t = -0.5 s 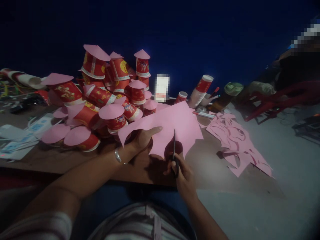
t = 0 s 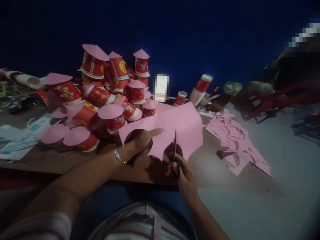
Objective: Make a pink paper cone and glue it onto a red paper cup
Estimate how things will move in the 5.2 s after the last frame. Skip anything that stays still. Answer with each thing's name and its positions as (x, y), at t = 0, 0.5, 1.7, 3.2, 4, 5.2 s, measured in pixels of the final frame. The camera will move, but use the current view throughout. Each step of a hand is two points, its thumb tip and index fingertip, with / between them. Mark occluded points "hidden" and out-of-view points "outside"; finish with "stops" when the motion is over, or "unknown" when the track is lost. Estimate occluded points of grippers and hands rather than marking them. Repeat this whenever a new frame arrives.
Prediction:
pink paper sheet with curved cutouts: hidden (169, 130) (170, 133) (173, 135) (174, 140) (174, 150)
right hand: (173, 161)/(169, 154) (175, 162)/(170, 158) (176, 163)/(172, 157) (179, 163)/(173, 159) (179, 164)/(174, 158) (180, 165)/(177, 168)

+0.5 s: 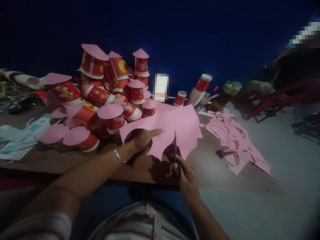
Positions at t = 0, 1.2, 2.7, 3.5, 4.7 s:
pink paper sheet with curved cutouts: (169, 130) (170, 133) (173, 134) (174, 140) (174, 149)
left hand: (163, 128)/(166, 133) (161, 133)/(162, 135) (162, 136)/(163, 136) (162, 138)/(163, 137) (161, 143)/(156, 142)
right hand: (175, 162)/(170, 157) (175, 162)/(171, 157) (179, 162)/(173, 158) (179, 164)/(174, 158) (180, 165)/(177, 167)

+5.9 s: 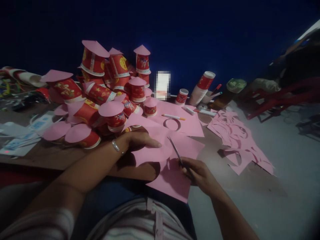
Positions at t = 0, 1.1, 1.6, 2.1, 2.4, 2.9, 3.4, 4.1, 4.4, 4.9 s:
black-handled scissors: (178, 156) (177, 157) (177, 158) (188, 149) (187, 147) (178, 147) stops
pink paper sheet with curved cutouts: (171, 157) hidden (166, 165) (171, 154) (175, 147) (170, 144) (168, 146) (165, 148) stops
right hand: (181, 167)/(175, 165) (180, 168)/(177, 170) (179, 167)/(177, 170) (189, 156)/(183, 155) (185, 150)/(180, 146) (175, 153)/(173, 148) stops

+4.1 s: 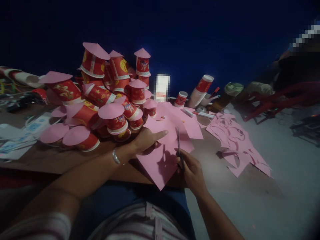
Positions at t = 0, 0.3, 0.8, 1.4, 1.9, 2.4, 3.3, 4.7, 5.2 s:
pink paper sheet with curved cutouts: (165, 151) (165, 151) (163, 151) (162, 152) (160, 152) (159, 153) (158, 153) (156, 154) (157, 156)
left hand: (168, 132)/(156, 144) (168, 132)/(155, 145) (167, 132)/(154, 144) (166, 134)/(153, 143) (167, 135)/(150, 144) (167, 137)/(148, 143) (163, 137)/(153, 137) (163, 139)/(164, 133) (162, 140)/(161, 134)
right hand: (177, 156)/(174, 150) (177, 156)/(174, 150) (178, 156)/(174, 150) (178, 156)/(174, 150) (179, 157)/(174, 151) (178, 158)/(174, 152) (178, 159)/(173, 153) (179, 160)/(174, 156) (180, 161)/(174, 157)

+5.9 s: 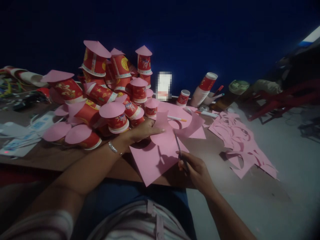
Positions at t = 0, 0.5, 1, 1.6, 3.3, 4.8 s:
black-handled scissors: (179, 150) (179, 150) (178, 150) (177, 150) (188, 115) (171, 133)
pink paper sheet with curved cutouts: (158, 153) (158, 155) (158, 155) (158, 155) (184, 156) (184, 156)
pink paper circle: hidden hidden hidden hidden (162, 130) (157, 122)
left hand: (167, 132)/(164, 132) (167, 132)/(167, 127) (166, 133)/(162, 130) (166, 134)/(161, 132) (166, 129)/(165, 123) (160, 117)/(159, 114)
right hand: (180, 159)/(175, 154) (180, 160)/(175, 154) (179, 160)/(174, 154) (178, 158)/(173, 157) (185, 118)/(186, 109) (168, 139)/(168, 135)

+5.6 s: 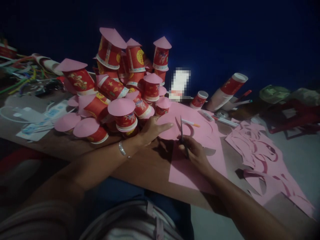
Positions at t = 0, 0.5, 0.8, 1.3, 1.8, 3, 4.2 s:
left hand: (175, 123)/(173, 117) (175, 124)/(173, 120) (176, 124)/(173, 120) (174, 124)/(173, 119) (173, 122)/(172, 118) (171, 118)/(171, 116) (171, 118)/(171, 116)

